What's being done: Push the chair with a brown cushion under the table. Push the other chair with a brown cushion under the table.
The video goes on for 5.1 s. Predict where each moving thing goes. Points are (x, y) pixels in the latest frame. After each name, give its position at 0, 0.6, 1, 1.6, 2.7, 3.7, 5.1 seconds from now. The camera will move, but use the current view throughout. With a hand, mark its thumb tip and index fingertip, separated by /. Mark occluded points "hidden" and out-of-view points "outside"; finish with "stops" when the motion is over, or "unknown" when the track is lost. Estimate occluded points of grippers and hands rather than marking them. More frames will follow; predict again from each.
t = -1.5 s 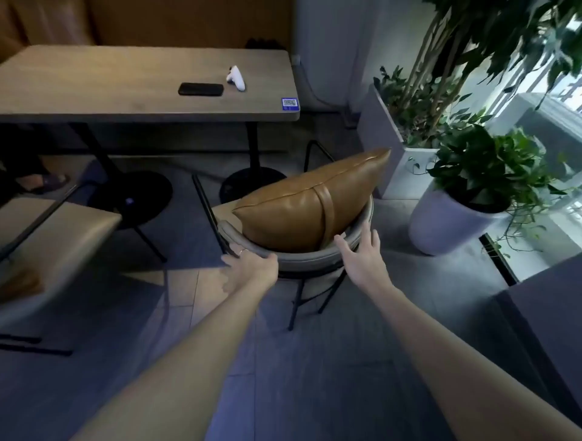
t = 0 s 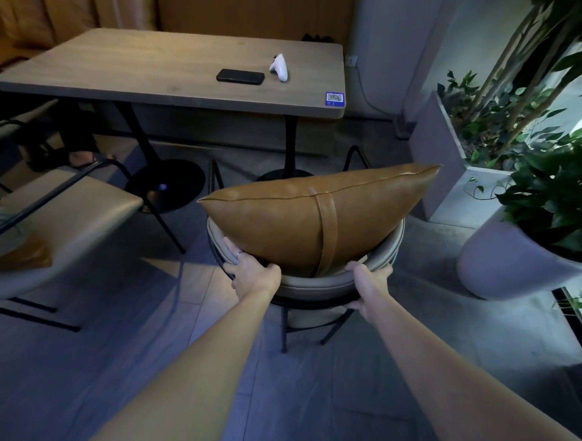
grey chair with brown cushion: (307, 255) (265, 249) (262, 245) (261, 233) (261, 199) (263, 200) (278, 202)
left hand: (265, 269)/(239, 254) (208, 251)/(195, 243) (206, 246)/(190, 234) (202, 227)/(185, 213) (213, 184)/(198, 179) (213, 183)/(191, 168) outside
right hand: (344, 269)/(378, 259) (285, 265)/(330, 266) (295, 248)/(344, 258) (304, 235)/(339, 226) (302, 194)/(334, 188) (300, 192)/(335, 189) outside

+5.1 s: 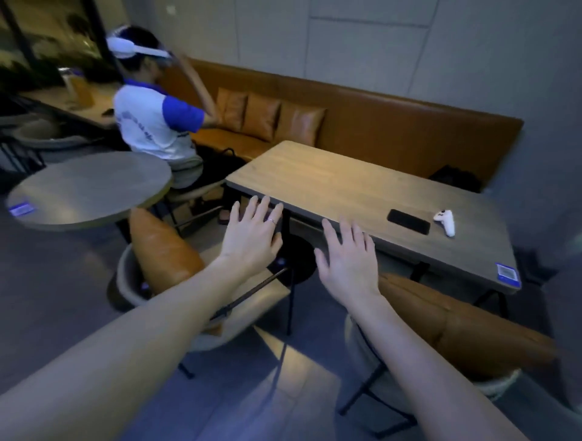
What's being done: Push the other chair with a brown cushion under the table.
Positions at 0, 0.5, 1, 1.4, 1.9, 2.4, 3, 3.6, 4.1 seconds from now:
grey chair with brown cushion: (186, 286) (186, 286) (186, 286) (213, 300) (215, 297) (225, 296) (241, 288) (242, 276) (248, 272)
left hand: (279, 234)/(278, 204) (156, 212)/(150, 200) (122, 244)/(119, 230) (135, 260)/(136, 236) (140, 263)/(145, 238) (149, 259)/(154, 236) (165, 254)/(169, 231) (171, 246)/(174, 229) (177, 243)/(180, 225)
right hand: (318, 250)/(328, 223) (209, 237)/(223, 217) (210, 269)/(231, 270) (195, 305)/(222, 294) (176, 305)/(213, 312) (195, 301)/(229, 302) (222, 283)/(252, 276) (219, 272)/(256, 273) (231, 268)/(264, 267)

